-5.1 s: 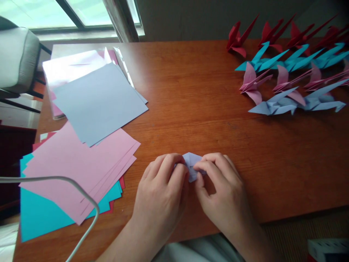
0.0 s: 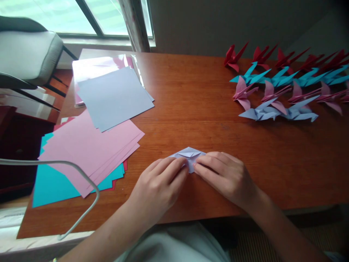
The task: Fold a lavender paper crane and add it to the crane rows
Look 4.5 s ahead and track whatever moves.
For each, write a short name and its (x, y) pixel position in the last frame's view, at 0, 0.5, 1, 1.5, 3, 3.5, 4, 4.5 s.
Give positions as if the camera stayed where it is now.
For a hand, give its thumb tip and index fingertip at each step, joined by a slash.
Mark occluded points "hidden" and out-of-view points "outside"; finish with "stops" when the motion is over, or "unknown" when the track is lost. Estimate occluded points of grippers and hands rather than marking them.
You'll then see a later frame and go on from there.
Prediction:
left hand: (184, 174)/(189, 171) (186, 171)/(189, 170) (185, 169)/(189, 168) (185, 165)/(188, 166) (187, 165)/(188, 166) (179, 167)/(187, 163) (176, 182)/(189, 173) (179, 180)/(190, 170)
right hand: (201, 171)/(194, 170) (201, 170)/(194, 170) (199, 167)/(195, 170) (198, 162)/(195, 167) (203, 163)/(196, 160) (198, 162)/(195, 158) (198, 162)/(197, 150) (204, 162)/(198, 155)

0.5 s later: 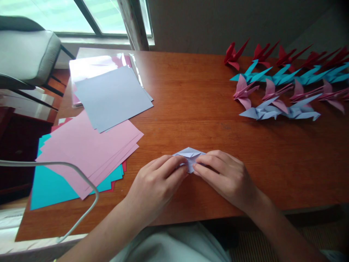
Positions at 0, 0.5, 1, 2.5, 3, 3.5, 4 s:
left hand: (186, 172)/(188, 170) (184, 169)/(189, 169) (185, 166)/(188, 167) (187, 166)/(188, 166) (179, 168)/(187, 163) (175, 183)/(189, 174) (179, 181)/(189, 170)
right hand: (201, 171)/(194, 171) (199, 167)/(195, 170) (198, 163)/(195, 167) (203, 163)/(196, 160) (198, 163)/(195, 158) (198, 163)/(196, 150) (204, 163)/(198, 156)

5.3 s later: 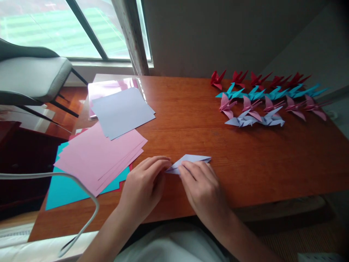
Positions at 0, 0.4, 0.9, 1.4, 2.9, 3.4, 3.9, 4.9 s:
partly folded lavender paper: (185, 162) (188, 161) (189, 165) (191, 164) (193, 162) stops
left hand: (161, 170)/(173, 167) (175, 180)/(185, 169) (181, 182)/(187, 173) (187, 177)/(190, 174) (189, 169)/(192, 169) stops
right hand: (183, 175)/(177, 168) (189, 174)/(182, 168) (199, 172)/(190, 166) (200, 177)/(195, 172) (200, 167)/(198, 170) stops

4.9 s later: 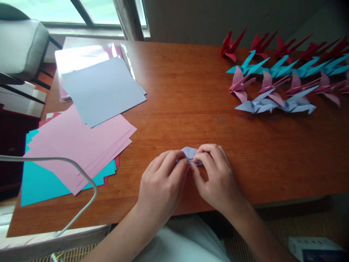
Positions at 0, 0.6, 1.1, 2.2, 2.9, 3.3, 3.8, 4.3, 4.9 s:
partly folded lavender paper: (190, 156) (191, 157) (190, 156) (176, 161) (178, 161) (175, 162) stops
left hand: (186, 166)/(188, 166) (186, 165)/(189, 165) (179, 167)/(190, 162) (172, 190)/(175, 164) (162, 178)/(176, 163) (162, 182)/(174, 169) (167, 178)/(171, 175) (167, 171)/(171, 167) (166, 169)/(171, 165)
right hand: (196, 164)/(195, 166) (201, 164)/(194, 162) (197, 162)/(192, 162) (185, 181)/(182, 165) (188, 176)/(179, 166) (184, 173)/(178, 168) (183, 172)/(176, 171) (182, 165)/(179, 169) (182, 163)/(179, 166)

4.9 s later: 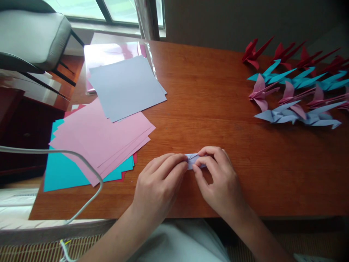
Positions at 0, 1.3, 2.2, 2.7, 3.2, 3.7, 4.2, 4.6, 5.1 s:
partly folded lavender paper: (191, 161) (192, 160) (191, 161) (191, 162) (188, 162) (194, 156) (201, 157) (201, 163) (198, 158)
left hand: (183, 169)/(188, 166) (184, 169)/(190, 167) (184, 170)/(189, 166) (174, 170)/(190, 163) (166, 186)/(179, 183) (183, 175)/(192, 169) (203, 168)/(199, 169) (204, 173)/(197, 181) (200, 168)/(196, 173)
right hand: (199, 165)/(196, 167) (199, 164)/(195, 167) (199, 165)/(195, 164) (198, 163)/(195, 163) (199, 156)/(196, 151) (203, 163)/(204, 162) (209, 164)/(206, 156) (207, 167)/(200, 170) (209, 166)/(208, 164)

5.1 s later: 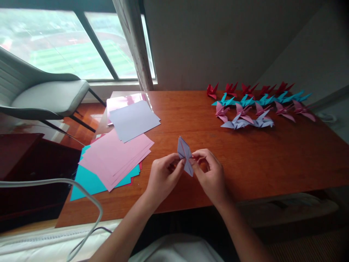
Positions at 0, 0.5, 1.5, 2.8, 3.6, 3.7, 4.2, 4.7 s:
partly folded lavender paper: (185, 156) (185, 153) (185, 154) (189, 154) (201, 166) (201, 165) (202, 164) (199, 160)
left hand: (187, 162)/(186, 168) (187, 164)/(190, 164) (185, 164)/(188, 168) (188, 166)/(192, 166) (186, 170)/(196, 162) (187, 169)/(195, 161) (190, 174)/(195, 165) (189, 169)/(190, 166)
right hand: (193, 159)/(192, 159) (196, 159)/(191, 152) (193, 167)/(189, 165) (199, 163)/(196, 156) (199, 167)/(197, 162) (200, 167)/(197, 161) (198, 169)/(196, 165) (196, 169)/(195, 166)

